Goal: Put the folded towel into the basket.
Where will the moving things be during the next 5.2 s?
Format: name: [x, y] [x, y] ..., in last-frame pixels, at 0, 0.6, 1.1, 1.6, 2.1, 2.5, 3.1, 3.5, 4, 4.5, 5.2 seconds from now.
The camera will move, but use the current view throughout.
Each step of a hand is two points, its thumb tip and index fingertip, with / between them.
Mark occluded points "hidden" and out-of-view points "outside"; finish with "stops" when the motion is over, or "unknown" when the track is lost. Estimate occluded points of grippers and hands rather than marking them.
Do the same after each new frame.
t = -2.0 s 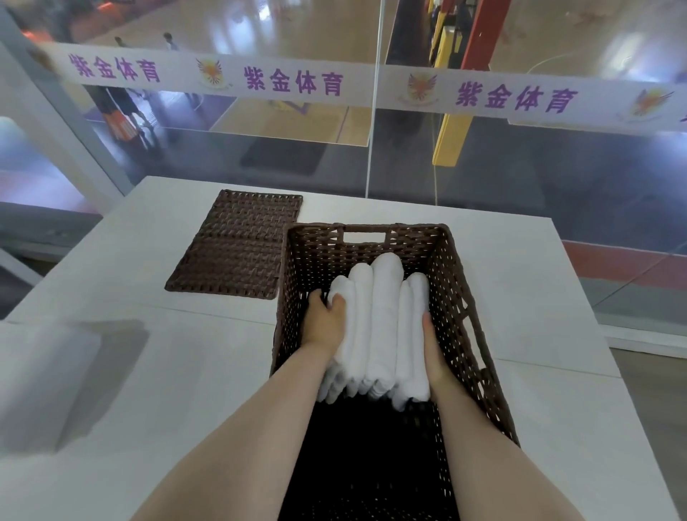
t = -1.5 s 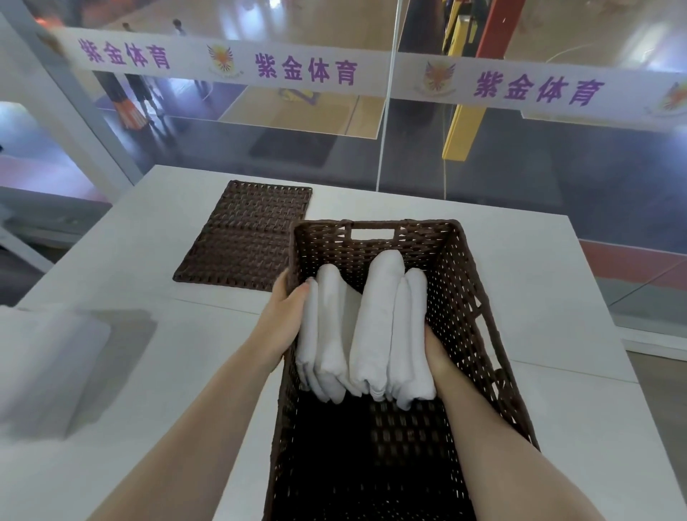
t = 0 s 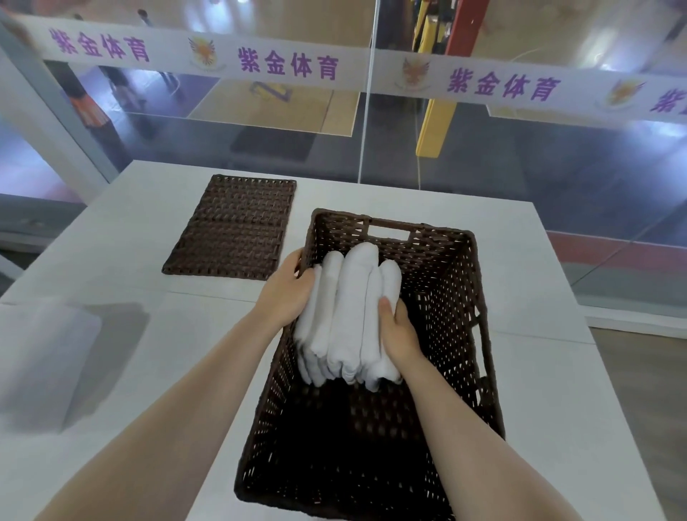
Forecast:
bunch of five folded white towels: [350, 317] [351, 318] [355, 317] [353, 316] [353, 317] [354, 319] [366, 306] stops
bunch of three folded white towels: [41, 354] [41, 354] [41, 354] [41, 354] [41, 354] [41, 354] [41, 354] [41, 354] [41, 354] [31, 347] outside
dark brown woven basket: [378, 360] [380, 364] [382, 362] [382, 363] [382, 364] [385, 363] [451, 335] stops
left hand: [314, 264]/[316, 248] [308, 286]/[309, 254] [308, 285]/[309, 255] [308, 285]/[308, 255] [316, 281]/[309, 257] [317, 283]/[301, 254] [176, 319]/[178, 292] outside/[19, 329] outside outside outside
right hand: [384, 296]/[389, 293] [382, 318]/[393, 311] [392, 320]/[407, 305] [382, 323]/[393, 306] [383, 316]/[396, 305] [382, 296]/[401, 281] [191, 286]/[215, 252] [57, 337]/[83, 320] [28, 371]/[29, 376] [26, 381]/[3, 372] outside

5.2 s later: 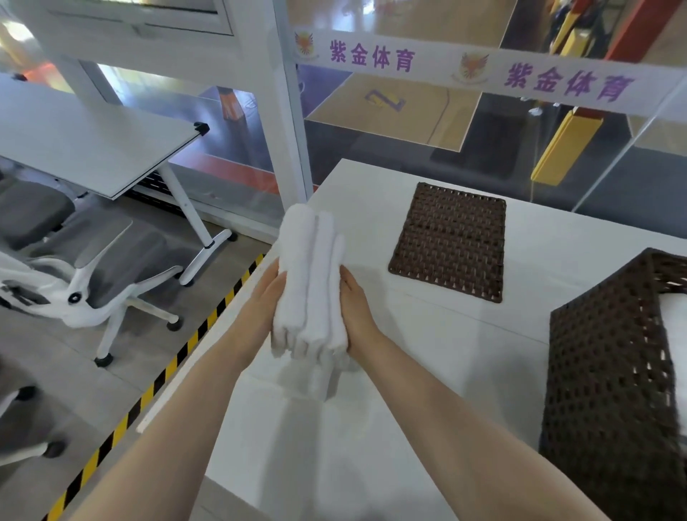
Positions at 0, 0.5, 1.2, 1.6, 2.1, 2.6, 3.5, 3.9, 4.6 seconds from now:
bunch of three folded white towels: [310, 285] [464, 284] outside outside outside outside outside outside outside
left hand: [292, 264]/[307, 252] [474, 270]/[451, 255] outside outside outside outside outside outside outside
right hand: [325, 271]/[315, 278] [509, 262]/[487, 279] outside outside outside outside outside outside outside

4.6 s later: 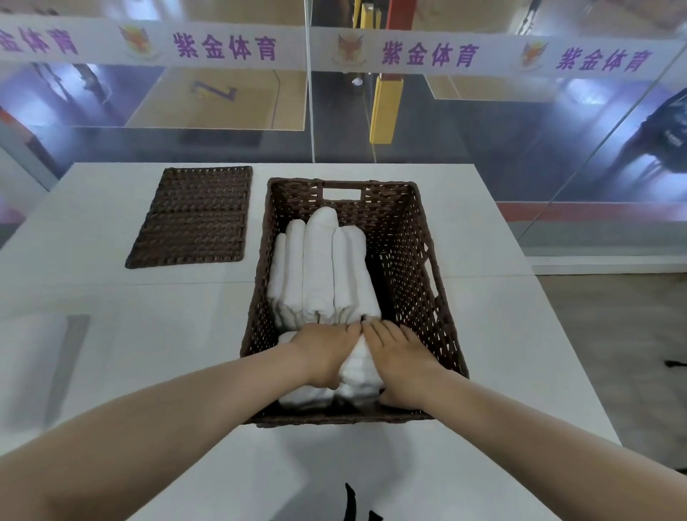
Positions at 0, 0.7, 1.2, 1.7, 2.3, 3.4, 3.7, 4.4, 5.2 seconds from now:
bunch of three folded white towels: [341, 374] [343, 369] [345, 390] [345, 391] [346, 390] [307, 391] stops
folded off-white towel: [27, 371] [27, 371] [27, 371] [27, 371] [27, 371] [27, 371] [27, 371] [14, 373] outside
left hand: [335, 372]/[356, 326] [304, 374]/[345, 313] [304, 395]/[338, 364] [325, 369]/[317, 372] [331, 364]/[322, 368] [195, 328]/[212, 311] [77, 368]/[97, 352] [6, 460]/outside outside
right hand: [369, 389]/[364, 316] [377, 373]/[366, 331] [405, 392]/[384, 382] [353, 373]/[358, 374] [338, 361]/[352, 360] [229, 308]/[223, 297] [88, 348]/[90, 338] outside/[4, 406] outside

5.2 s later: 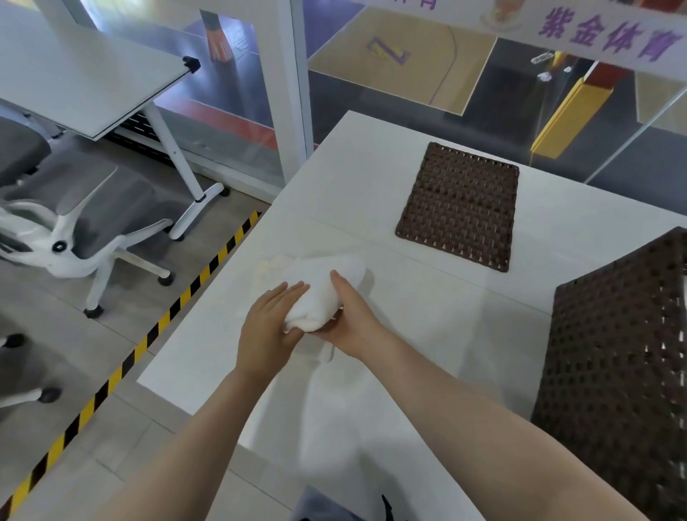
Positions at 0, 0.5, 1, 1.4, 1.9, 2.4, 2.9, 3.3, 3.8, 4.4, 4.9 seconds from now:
folded off-white towel: [320, 290] [393, 302] [554, 296] outside outside outside outside outside outside outside outside
left hand: [309, 319]/[304, 287] [379, 373]/[387, 318] [528, 339]/[548, 312] outside outside outside outside outside outside outside outside
right hand: [326, 275]/[312, 291] [400, 308]/[401, 286] [616, 311]/[598, 287] outside outside outside outside outside outside outside outside

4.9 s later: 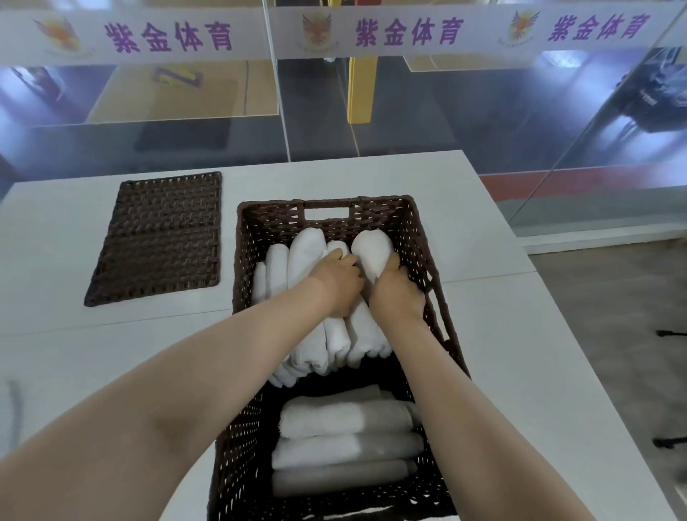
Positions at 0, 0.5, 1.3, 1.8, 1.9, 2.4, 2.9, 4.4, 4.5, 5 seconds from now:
folded off-white towel: [371, 292] [368, 300] [268, 518] stops
folded off-white towel: [7, 414] [7, 414] [7, 414] [7, 414] [7, 414] [7, 414] [18, 463] [236, 293] [278, 285] [399, 310]
left hand: [351, 299]/[357, 283] [355, 306]/[364, 286] [272, 303]/[280, 264] [34, 390]/[25, 352] outside outside outside [33, 351]/outside [113, 347]/[88, 282] [348, 442]/[334, 405]
right hand: [375, 280]/[398, 255] [367, 280]/[380, 270] [309, 284]/[317, 243] [37, 387]/[39, 347] [10, 415]/[17, 377] outside/[17, 463] outside [97, 361]/[88, 331] [176, 337]/[170, 291] [381, 338]/[371, 321]

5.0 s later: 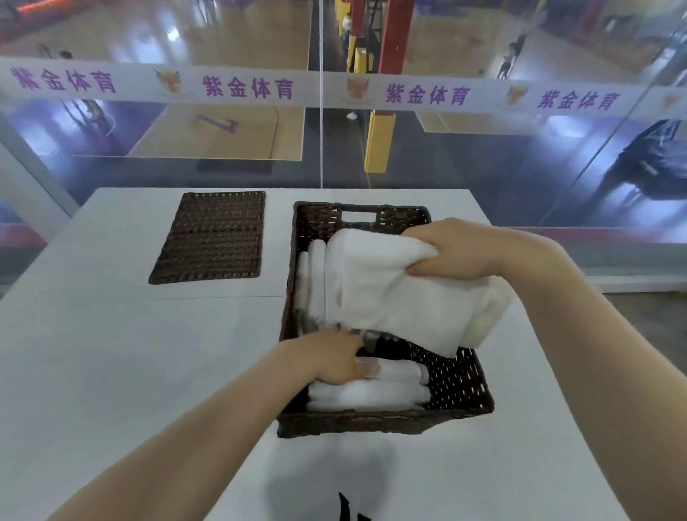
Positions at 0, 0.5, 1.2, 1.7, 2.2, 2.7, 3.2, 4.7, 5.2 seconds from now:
folded off-white towel: [413, 290] [379, 323] [372, 323] [364, 341] [359, 335] [371, 348] [376, 356] [328, 340] hidden
left hand: [373, 366]/[360, 350] [395, 384]/[380, 368] [342, 367]/[350, 371] [364, 387]/[357, 381] [382, 351]/[377, 345] [404, 387]/[396, 369] [332, 322]/[347, 328] [229, 290]/[236, 265] [139, 302]/[142, 287]
right hand: [407, 267]/[399, 260] [370, 305]/[356, 296] [367, 314]/[369, 310] [379, 331]/[358, 315] [367, 328]/[357, 325] [371, 357]/[354, 332] [354, 340]/[366, 354] [263, 241]/[264, 241] [217, 280]/[231, 273]

